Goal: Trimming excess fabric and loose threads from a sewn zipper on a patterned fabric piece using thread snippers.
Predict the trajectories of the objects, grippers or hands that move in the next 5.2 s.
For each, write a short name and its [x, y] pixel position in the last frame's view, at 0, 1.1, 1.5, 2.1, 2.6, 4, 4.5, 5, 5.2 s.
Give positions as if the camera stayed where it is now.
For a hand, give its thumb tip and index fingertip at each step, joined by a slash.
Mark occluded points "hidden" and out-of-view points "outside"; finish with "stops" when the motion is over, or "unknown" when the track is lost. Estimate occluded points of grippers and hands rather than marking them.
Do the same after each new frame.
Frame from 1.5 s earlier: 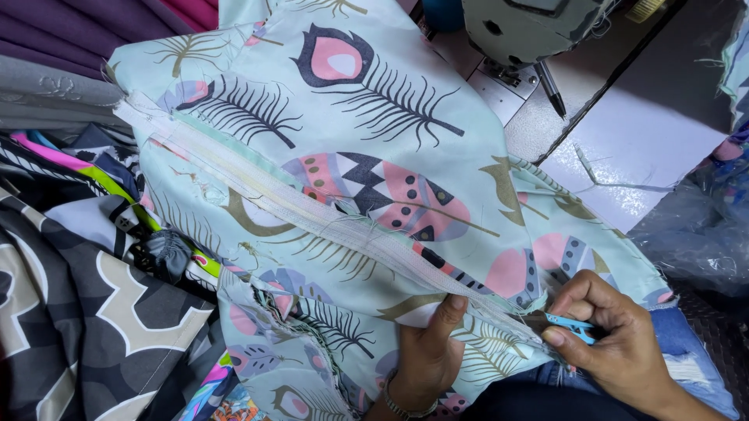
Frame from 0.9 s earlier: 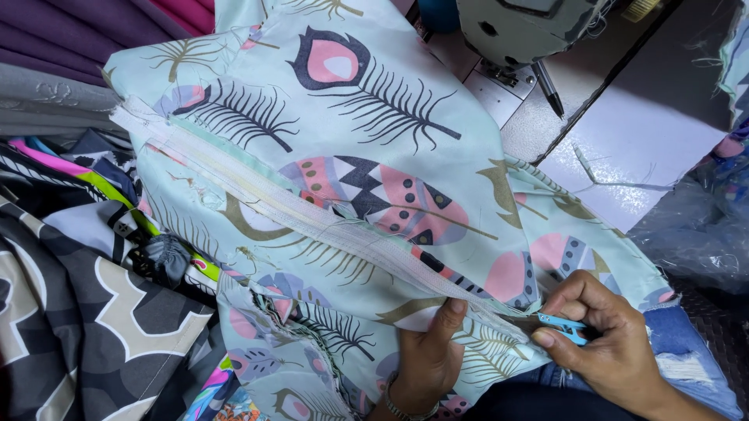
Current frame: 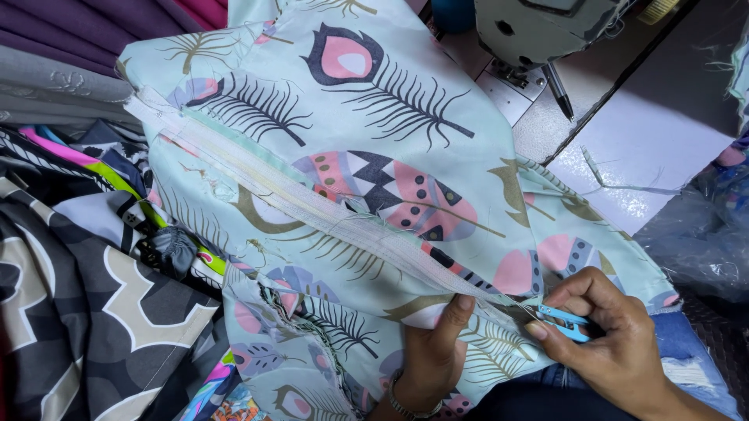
mint feather-print fabric with white zipper: [363, 222] [371, 224] [370, 224] [371, 226] [375, 227] [380, 223] [379, 229] stops
blue thread snippers: [556, 318] [546, 312] [547, 312] [542, 308] [535, 300] [535, 297] [535, 292] [525, 289] [528, 291]
left hand: [469, 294]/[449, 253] [473, 294]/[449, 248] [474, 296]/[447, 251] [475, 298]/[449, 251] [476, 300]/[461, 258] [450, 315]/[436, 273] [429, 275]/[380, 219] [449, 279]/[423, 246] [449, 282]/[425, 250]
right hand: [533, 325]/[553, 308] [525, 323]/[543, 299] [528, 316]/[542, 303] [523, 312]/[541, 298] [516, 310]/[536, 291] [512, 299]/[532, 296] [515, 298]/[533, 289] [502, 297]/[525, 285] [507, 296]/[530, 288]

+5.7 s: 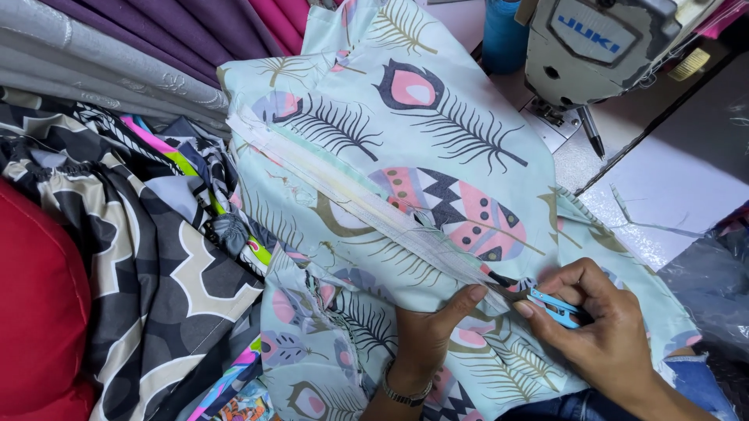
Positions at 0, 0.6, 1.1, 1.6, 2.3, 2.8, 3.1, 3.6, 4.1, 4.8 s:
mint feather-print fabric with white zipper: [427, 236] [426, 238] [428, 239] [432, 242] [435, 245] [438, 247] [441, 249] [444, 248] [445, 240] [441, 257]
blue thread snippers: [545, 303] [543, 301] [537, 297] [533, 295] [534, 292] [530, 291] [528, 290] [535, 288] [536, 286] [530, 295]
left hand: [481, 286]/[458, 252] [483, 291]/[464, 257] [485, 294]/[474, 266] [487, 297]/[480, 271] [492, 301]/[489, 281] [494, 303]/[494, 278] [496, 307]/[492, 279] [374, 331]/[378, 287] [445, 258]/[409, 210] [444, 278]/[415, 239]
right hand: [524, 311]/[543, 295] [522, 305]/[540, 289] [516, 301]/[535, 287] [511, 299]/[529, 286] [511, 296]/[530, 284] [506, 295]/[526, 279] [504, 295]/[526, 280] [516, 290]/[532, 283] [511, 293]/[539, 275] [508, 304]/[539, 288]

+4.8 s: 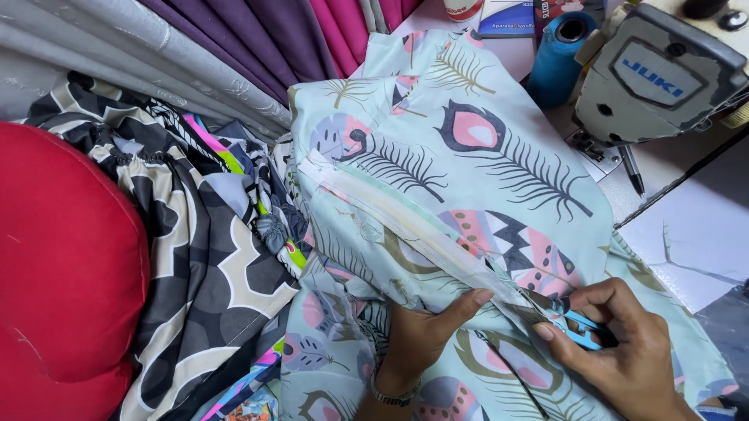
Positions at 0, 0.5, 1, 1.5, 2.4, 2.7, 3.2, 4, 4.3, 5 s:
blue thread snippers: [566, 320] [562, 316] [560, 311] [565, 316] [566, 311] [564, 307] [561, 303] [559, 300] [555, 301] [544, 291]
left hand: [488, 292]/[461, 252] [488, 300]/[471, 263] [492, 302]/[482, 274] [494, 299]/[489, 279] [497, 303]/[482, 272] [500, 305]/[486, 279] [502, 308]/[494, 281] [407, 300]/[388, 275] [447, 278]/[414, 229] [468, 278]/[453, 245]
right hand: [543, 327]/[577, 314] [536, 323]/[567, 302] [538, 316]/[559, 298] [545, 319]/[562, 304] [550, 313]/[565, 304] [544, 312]/[562, 299] [541, 304]/[563, 298] [537, 302]/[555, 295] [535, 309]/[557, 295] [523, 299]/[544, 285]

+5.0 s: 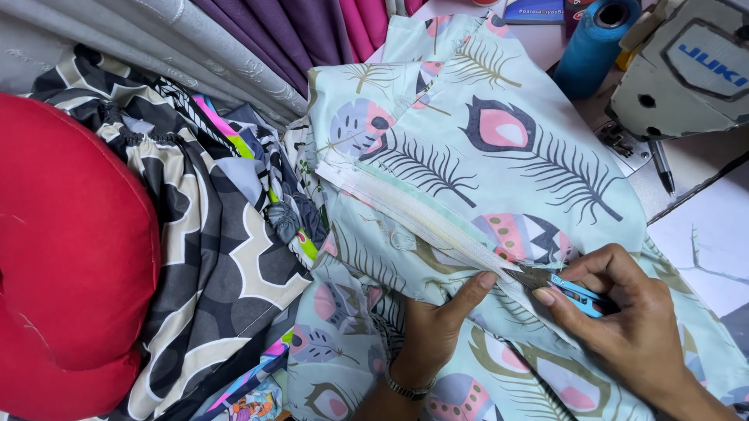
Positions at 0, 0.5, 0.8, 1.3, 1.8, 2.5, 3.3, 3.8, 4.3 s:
mint feather-print fabric with white zipper: [510, 269] [509, 268] [510, 268] [505, 260] [498, 251] stops
blue thread snippers: [566, 290] [566, 292] [574, 295] [558, 285] stops
left hand: [490, 274]/[475, 239] [492, 274]/[482, 242] [491, 274]/[478, 243] [494, 276]/[472, 235] [498, 276]/[465, 227] [510, 285]/[493, 243] [526, 294]/[512, 250] [531, 298]/[500, 246] [487, 368]/[511, 344]
right hand: [544, 297]/[567, 284] [546, 299]/[569, 288] [554, 301]/[573, 289] [538, 294]/[561, 280] [537, 285]/[558, 280] stops

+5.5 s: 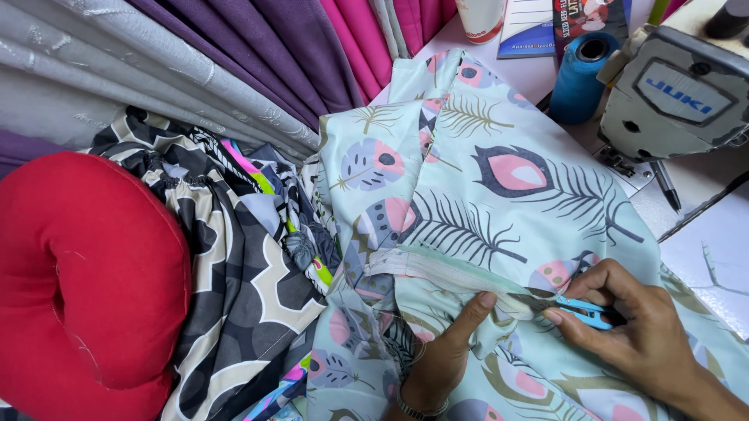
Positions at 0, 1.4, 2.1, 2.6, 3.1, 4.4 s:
left hand: [489, 290]/[492, 270] [508, 302]/[494, 273] [501, 336]/[511, 306] [521, 342]/[516, 302] [530, 336]/[524, 301] [536, 333]/[532, 310]
right hand: [552, 319]/[574, 305] [538, 322]/[566, 304] [542, 321]/[568, 304] [536, 324]/[565, 308] [533, 327]/[562, 307] [532, 327]/[558, 306]

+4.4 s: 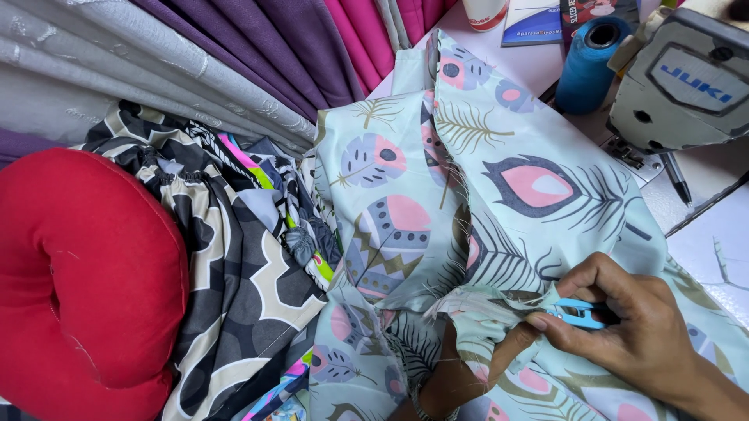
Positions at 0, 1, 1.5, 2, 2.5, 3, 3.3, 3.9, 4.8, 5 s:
mint feather-print fabric with white zipper: [513, 283] [516, 283] [532, 290] [516, 292] [508, 295] [521, 294] [525, 294] [564, 267] stops
blue thread snippers: [565, 309] [577, 304] outside [683, 279] [642, 237] [710, 304] [743, 337] hidden hidden hidden
thin strip of patterned fabric: hidden hidden [569, 272] [594, 291] [602, 273] outside stops
left hand: [542, 328]/[537, 304] [553, 330]/[543, 316] [463, 291]/[434, 252] [363, 245]/[366, 215] [352, 293]/[315, 260] [482, 331]/[444, 290] [509, 326]/[487, 283] [597, 326]/[589, 291] [603, 324]/[603, 298] [603, 325]/[602, 295]
right hand: [538, 322]/[565, 301] [557, 309]/[577, 297] outside/[728, 241] [631, 287]/[637, 256] [612, 251]/[614, 240] outside [731, 347]/[726, 323] [634, 359]/[705, 340] [637, 352]/[700, 353] [640, 350]/[695, 349]

